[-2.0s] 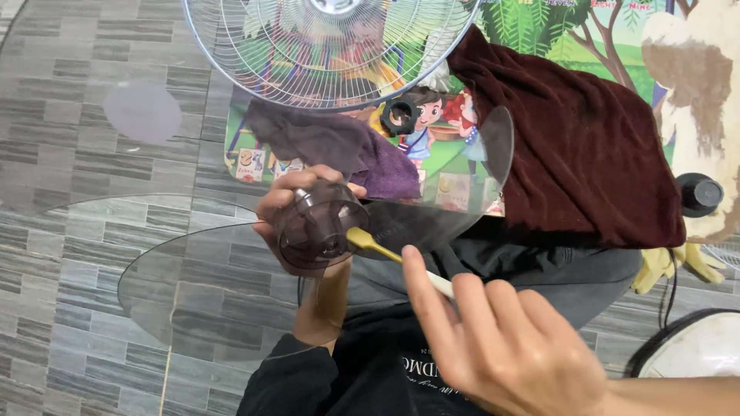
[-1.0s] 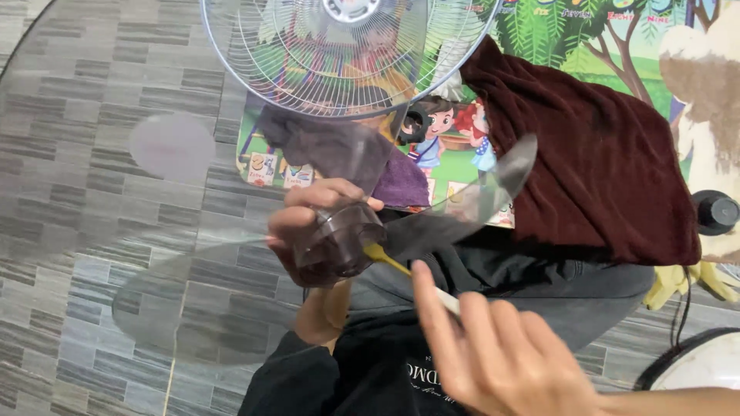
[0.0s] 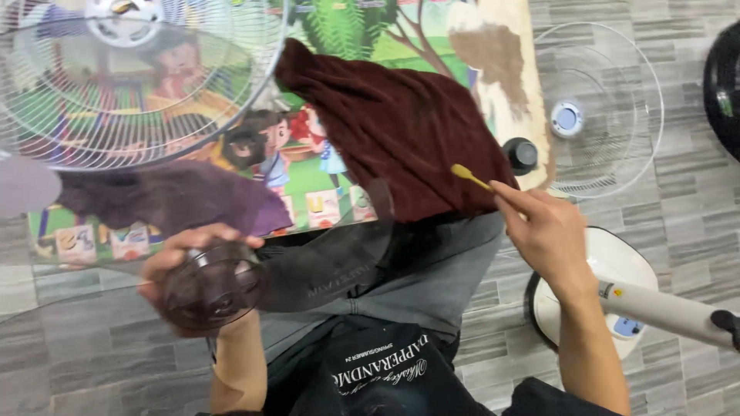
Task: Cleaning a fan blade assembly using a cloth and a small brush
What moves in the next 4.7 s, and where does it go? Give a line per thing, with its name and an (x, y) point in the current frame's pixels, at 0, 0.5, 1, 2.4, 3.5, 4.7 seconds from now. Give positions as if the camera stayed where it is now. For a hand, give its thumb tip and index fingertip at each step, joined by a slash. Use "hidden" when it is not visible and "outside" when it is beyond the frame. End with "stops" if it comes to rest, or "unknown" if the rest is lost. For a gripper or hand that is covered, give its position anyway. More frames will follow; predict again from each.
translucent grey fan blade assembly: (213, 284) (163, 286) (204, 242) (229, 268) (223, 285) (220, 288)
yellow and white toothbrush: (491, 188) (376, 189) (329, 174) (317, 287) (318, 314) (382, 312)
left hand: (148, 301)/(181, 262) (124, 272)/(130, 250) (153, 235)/(186, 213) (162, 296)/(203, 259) (143, 308)/(174, 274) (143, 295)/(166, 268)
right hand: (499, 200)/(489, 186) (384, 196)/(377, 187) (341, 179)/(338, 174) (363, 315)/(316, 272) (361, 307)/(325, 294) (411, 324)/(387, 299)

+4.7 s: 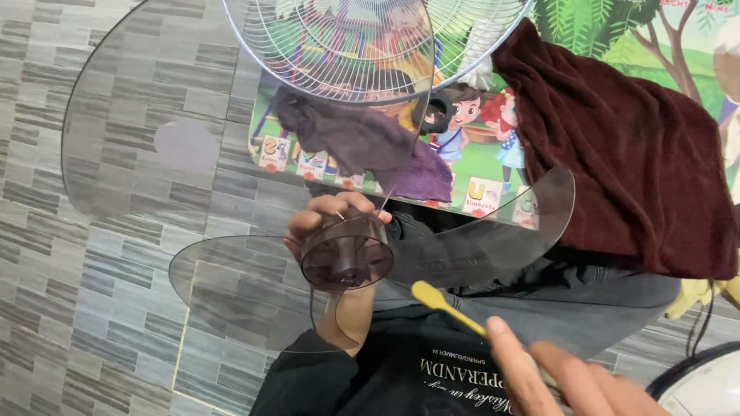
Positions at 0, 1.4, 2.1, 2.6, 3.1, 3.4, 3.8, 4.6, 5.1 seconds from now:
translucent grey fan blade assembly: (346, 252) (372, 232) (363, 220) (375, 217) (374, 206) (388, 213) (387, 206) (343, 193) (322, 179)
yellow and white toothbrush: (490, 335) (427, 289) (431, 294) (420, 282) (437, 278) (426, 276) (427, 268) (447, 237) (425, 154)
left hand: (286, 235)/(312, 220) (313, 238)/(357, 212) (308, 221)/(344, 197) (320, 210)/(353, 187) (341, 197)/(363, 169) (337, 200)/(364, 180) (341, 195)/(372, 172) (302, 183)/(313, 169) (297, 164)/(312, 150)
right hand: (519, 361)/(503, 325) (459, 329)/(416, 272) (441, 312)/(401, 272) (425, 311)/(402, 247) (447, 305)/(411, 255) (432, 300)/(411, 247) (433, 283)/(401, 252) (454, 265)/(416, 218) (428, 169)/(401, 150)

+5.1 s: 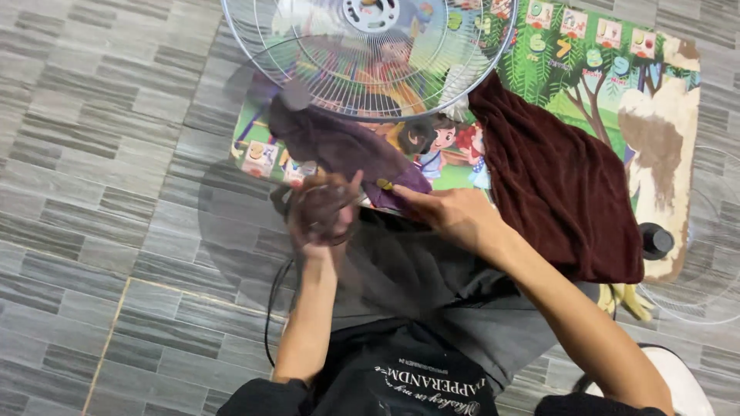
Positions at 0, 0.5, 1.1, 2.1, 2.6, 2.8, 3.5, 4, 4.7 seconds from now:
translucent grey fan blade assembly: (324, 211) (320, 197) (347, 209) (371, 222) (366, 221) (356, 218) (380, 231) (378, 233) (361, 225)
yellow and white toothbrush: (419, 198) (459, 187) (523, 219) (429, 273) (425, 279) (440, 280) (418, 279) (414, 280) (413, 274)
left hand: (299, 194)/(319, 182) (288, 180)/(303, 172) (311, 194)/(339, 180) (321, 230)/(353, 209) (318, 212)/(351, 195) (317, 194)/(345, 180) (335, 209)/(373, 201) (328, 219)/(367, 205) (310, 216)/(342, 198)
right hand: (420, 211)/(397, 192) (469, 205)/(448, 184) (535, 250)/(512, 204) (437, 285)/(404, 258) (437, 292)/(402, 267) (448, 303)/(414, 261) (441, 303)/(398, 252) (421, 296)/(390, 273) (423, 280)/(395, 259)

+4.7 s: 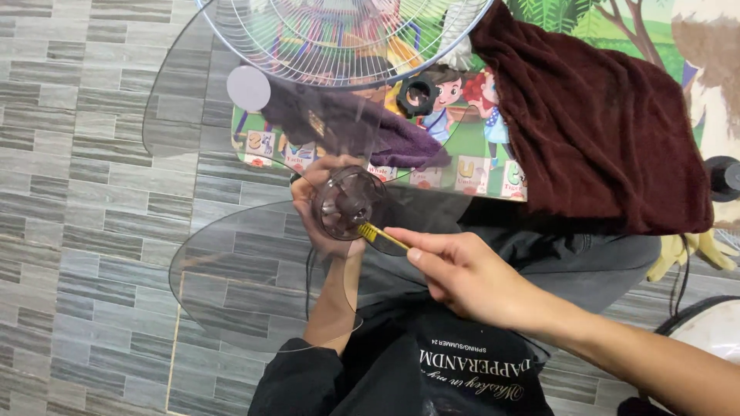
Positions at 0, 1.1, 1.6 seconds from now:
translucent grey fan blade assembly: (350, 203) (293, 200) (300, 203)
yellow and white toothbrush: (408, 248) (544, 107) (515, 137)
left hand: (294, 204)/(326, 179) (248, 187)/(259, 164) (259, 182)/(284, 160)
right hand: (418, 255)/(390, 235) (547, 134)/(533, 75) (509, 137)/(548, 151)

